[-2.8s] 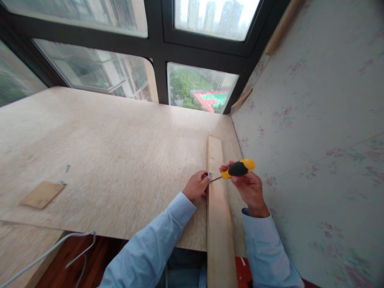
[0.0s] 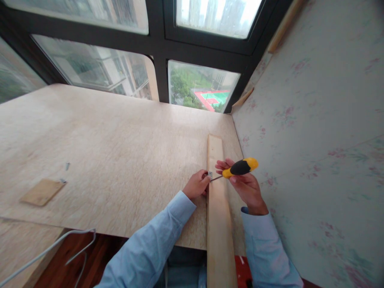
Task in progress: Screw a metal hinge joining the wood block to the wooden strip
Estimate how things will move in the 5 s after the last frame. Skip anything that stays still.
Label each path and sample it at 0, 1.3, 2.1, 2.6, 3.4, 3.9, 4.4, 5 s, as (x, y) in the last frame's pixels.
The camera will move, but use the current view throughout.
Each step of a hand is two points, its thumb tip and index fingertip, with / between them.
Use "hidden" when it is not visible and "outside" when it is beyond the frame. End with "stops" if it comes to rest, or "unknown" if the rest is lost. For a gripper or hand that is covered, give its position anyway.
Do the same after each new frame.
right hand: (231, 178)/(228, 161) (225, 178)/(233, 171) (226, 176)/(233, 168) (234, 176)/(231, 157) (234, 176)/(230, 158) (224, 180)/(229, 168) (233, 178)/(231, 158) (237, 180)/(232, 157)

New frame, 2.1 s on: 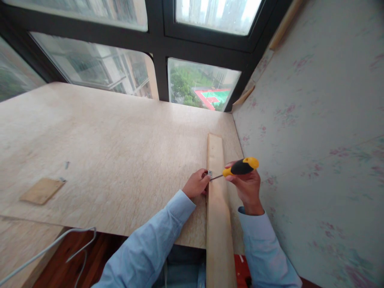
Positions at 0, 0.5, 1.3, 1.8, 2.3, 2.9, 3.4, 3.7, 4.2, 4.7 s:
right hand: (226, 175)/(232, 167) (234, 175)/(231, 156) (234, 175)/(230, 157) (224, 179)/(229, 167) (233, 177)/(231, 157) (237, 179)/(232, 156) (222, 178)/(227, 170) (226, 179)/(228, 170) (232, 175)/(230, 158) (234, 183)/(233, 161)

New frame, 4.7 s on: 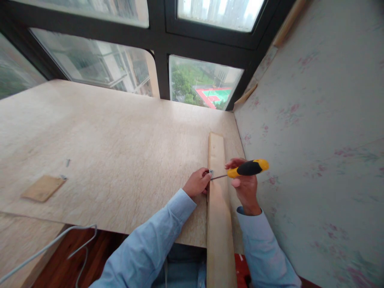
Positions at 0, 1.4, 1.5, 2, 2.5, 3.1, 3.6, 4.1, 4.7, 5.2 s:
yellow and black screwdriver: (243, 170) (242, 173) (246, 171) (248, 166) (244, 166) (241, 161) (241, 159) (238, 160) stops
right hand: (235, 183)/(235, 161) (227, 179)/(233, 169) (233, 178)/(238, 167) (234, 169)/(241, 161) (231, 168)/(238, 160) (236, 167)/(236, 151) (227, 165)/(235, 150) (226, 163)/(236, 156) (226, 165)/(236, 149) (231, 165)/(236, 148)

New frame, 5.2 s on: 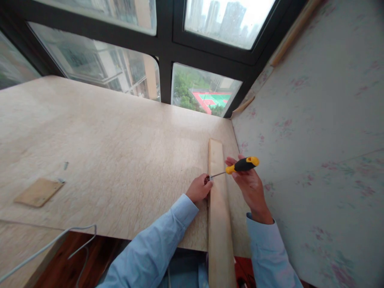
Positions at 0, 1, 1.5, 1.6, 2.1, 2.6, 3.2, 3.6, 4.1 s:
yellow and black screwdriver: (238, 166) (236, 185) (239, 186) stops
long wooden strip: (220, 212) (220, 212) (220, 212) (220, 212) (221, 217) (226, 216) (223, 203) stops
left hand: (212, 182)/(213, 179) (212, 178)/(213, 179) (213, 183)/(213, 179) (213, 183)/(213, 179) (217, 183)/(215, 179) (217, 183)/(214, 176) (200, 183)/(199, 180) (156, 189)/(155, 195) (44, 202)/(28, 192)
right hand: (233, 173)/(238, 157) (232, 183)/(234, 185) (234, 187)/(240, 179) (228, 193)/(236, 182) (211, 208)/(225, 187) (216, 199)/(229, 181) (213, 203)/(223, 188) (174, 213)/(186, 222) (142, 193)/(142, 187)

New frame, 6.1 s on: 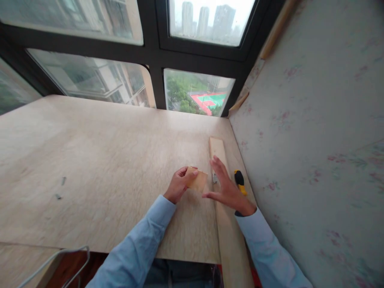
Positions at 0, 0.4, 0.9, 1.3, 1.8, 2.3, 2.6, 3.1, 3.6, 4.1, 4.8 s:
left hand: (197, 172)/(197, 169) (199, 169)/(196, 167) (196, 169)/(192, 164) (197, 170)/(193, 164) (197, 172)/(193, 165) (198, 174)/(193, 167) (200, 178)/(196, 167) (200, 183)/(200, 167) (201, 185)/(201, 167) (203, 179)/(199, 167) (210, 177)/(204, 170)
right hand: (203, 193)/(210, 161) (208, 190)/(208, 174) (210, 186)/(209, 176) (212, 188)/(210, 178) (214, 185)/(211, 176) (213, 184)/(209, 175) (213, 183)/(209, 174) (211, 185)/(208, 168) stops

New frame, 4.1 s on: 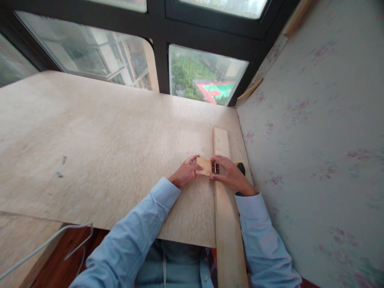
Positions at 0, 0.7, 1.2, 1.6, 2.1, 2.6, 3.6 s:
left hand: (203, 168)/(201, 156) (211, 167)/(206, 159) (210, 168)/(205, 159) (210, 168)/(205, 160) (210, 167)/(204, 159) (213, 168)/(205, 160) (213, 168)/(204, 159)

